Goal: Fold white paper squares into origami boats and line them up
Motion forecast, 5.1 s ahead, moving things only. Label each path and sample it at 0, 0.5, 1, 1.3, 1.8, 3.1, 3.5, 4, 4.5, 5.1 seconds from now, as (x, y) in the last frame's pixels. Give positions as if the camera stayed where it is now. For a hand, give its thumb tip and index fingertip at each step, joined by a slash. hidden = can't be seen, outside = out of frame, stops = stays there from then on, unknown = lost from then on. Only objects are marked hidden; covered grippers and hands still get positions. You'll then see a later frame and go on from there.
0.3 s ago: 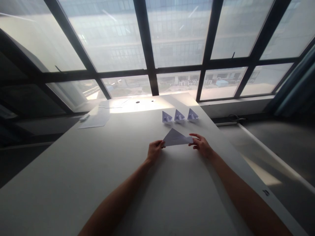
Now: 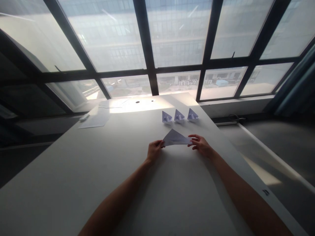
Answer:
white folded origami paper: (174, 138) (173, 136) (174, 137) (176, 137) (176, 139) (178, 151) stops
left hand: (165, 141)/(166, 142) (163, 140)/(164, 141) (165, 141)/(165, 142) (166, 142)/(167, 143) (167, 142)/(168, 144) (176, 157)/(180, 149) (175, 157)/(180, 149) (175, 155)/(179, 147) (175, 156)/(180, 149) (175, 153)/(175, 144)
right hand: (191, 141)/(189, 137) (190, 140)/(186, 139) (188, 139)/(188, 142) (191, 137)/(193, 136) (189, 138)/(189, 139) (179, 150)/(179, 142) (187, 146)/(188, 137) (176, 155)/(178, 143) (186, 145)/(186, 137) (180, 150)/(180, 141)

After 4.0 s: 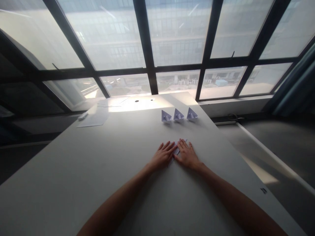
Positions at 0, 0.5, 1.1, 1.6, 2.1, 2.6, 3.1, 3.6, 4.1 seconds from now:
left hand: (174, 154)/(178, 146) (174, 155)/(179, 148) (174, 152)/(175, 143) (175, 152)/(176, 146) (172, 151)/(169, 142) (169, 144)/(171, 139) (166, 147)/(170, 140) (172, 152)/(174, 142) (174, 155)/(175, 145)
right hand: (175, 154)/(177, 142) (185, 144)/(185, 136) (179, 149)/(179, 140) (178, 148)/(180, 141) (182, 148)/(180, 142) (178, 145)/(178, 139) (181, 146)/(175, 140) (178, 154)/(171, 144) (181, 148)/(179, 141)

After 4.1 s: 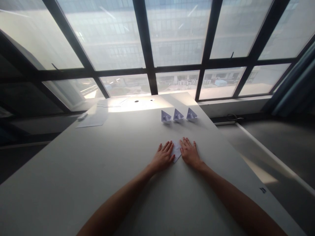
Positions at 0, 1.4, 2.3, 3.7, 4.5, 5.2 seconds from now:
left hand: (174, 155)/(175, 145) (165, 148)/(167, 136) (178, 160)/(180, 147) (171, 149)/(175, 144) (175, 154)/(176, 143) (176, 155)/(173, 142)
right hand: (181, 148)/(179, 141) (174, 154)/(172, 145) (186, 145)/(183, 139) (184, 145)/(181, 145) (174, 152)/(177, 143) (177, 151)/(174, 143)

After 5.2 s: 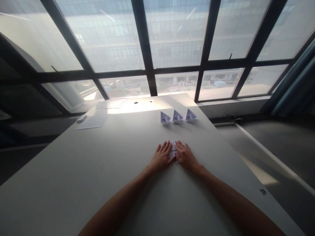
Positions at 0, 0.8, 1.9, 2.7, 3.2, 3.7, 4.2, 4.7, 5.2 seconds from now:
white folded origami paper: (173, 151) (172, 149) (178, 155) (176, 145) (174, 147) (175, 146) (175, 147) (171, 153) (176, 146)
left hand: (176, 157)/(173, 144) (174, 155)/(167, 143) (175, 157)/(178, 150) (177, 153)/(173, 140) (169, 145)/(168, 137) (168, 145)/(170, 145) (166, 143)/(170, 147) (176, 151)/(178, 150) (174, 149)/(176, 151)
right hand: (177, 153)/(174, 144) (176, 154)/(173, 146) (179, 151)/(180, 146) (177, 146)/(177, 144) (176, 148)/(176, 147) (180, 145)/(181, 145) (179, 146)/(179, 146) (172, 152)/(175, 150) (177, 146)/(178, 144)

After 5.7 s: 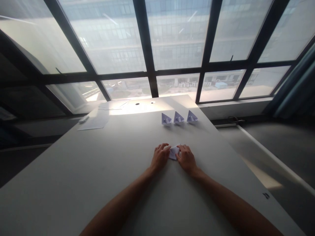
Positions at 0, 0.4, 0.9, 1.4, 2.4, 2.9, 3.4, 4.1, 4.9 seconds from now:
white folded origami paper: (174, 153) (175, 154) (174, 151) (176, 152) (180, 146) (178, 147) (174, 150) stops
left hand: (170, 152)/(173, 147) (177, 161)/(175, 148) (173, 157)/(167, 146) (173, 154)/(175, 149) (175, 154)/(178, 148) (177, 155)/(177, 147) (172, 149)/(173, 143) (175, 153)/(170, 142) (176, 152)/(176, 152)
right hand: (178, 153)/(176, 147) (177, 155)/(174, 146) (182, 150)/(183, 142) (179, 152)/(179, 147) (180, 149)/(180, 149) (175, 153)/(174, 150) (179, 150)/(179, 146) (177, 151)/(177, 142) (176, 151)/(176, 147)

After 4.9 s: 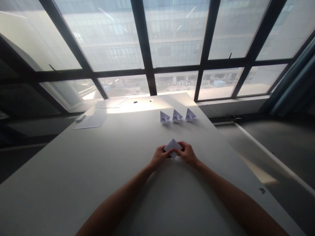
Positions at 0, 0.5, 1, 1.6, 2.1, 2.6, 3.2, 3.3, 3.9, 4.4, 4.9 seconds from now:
white folded origami paper: (173, 147) (175, 148) (174, 155) (174, 151) (171, 142) (167, 142) (170, 151) (169, 150) (167, 147) (167, 150) (163, 143)
left hand: (175, 150)/(174, 150) (176, 153)/(176, 154) (175, 149)/(173, 156) (170, 145)/(171, 151) (159, 139)/(162, 138) (162, 141)/(163, 140) (173, 150)/(172, 148) (171, 148)/(171, 148) (171, 149)/(172, 149) (164, 142)/(165, 141) (161, 141)/(162, 141)
right hand: (175, 149)/(175, 145) (176, 147)/(177, 149) (175, 148)/(178, 153) (179, 144)/(179, 150) (184, 140)/(184, 141) (179, 145)/(181, 145) (173, 151)/(175, 155) (172, 152)/(174, 156) (170, 156)/(174, 160) (170, 158)/(175, 162) (170, 151)/(172, 157)

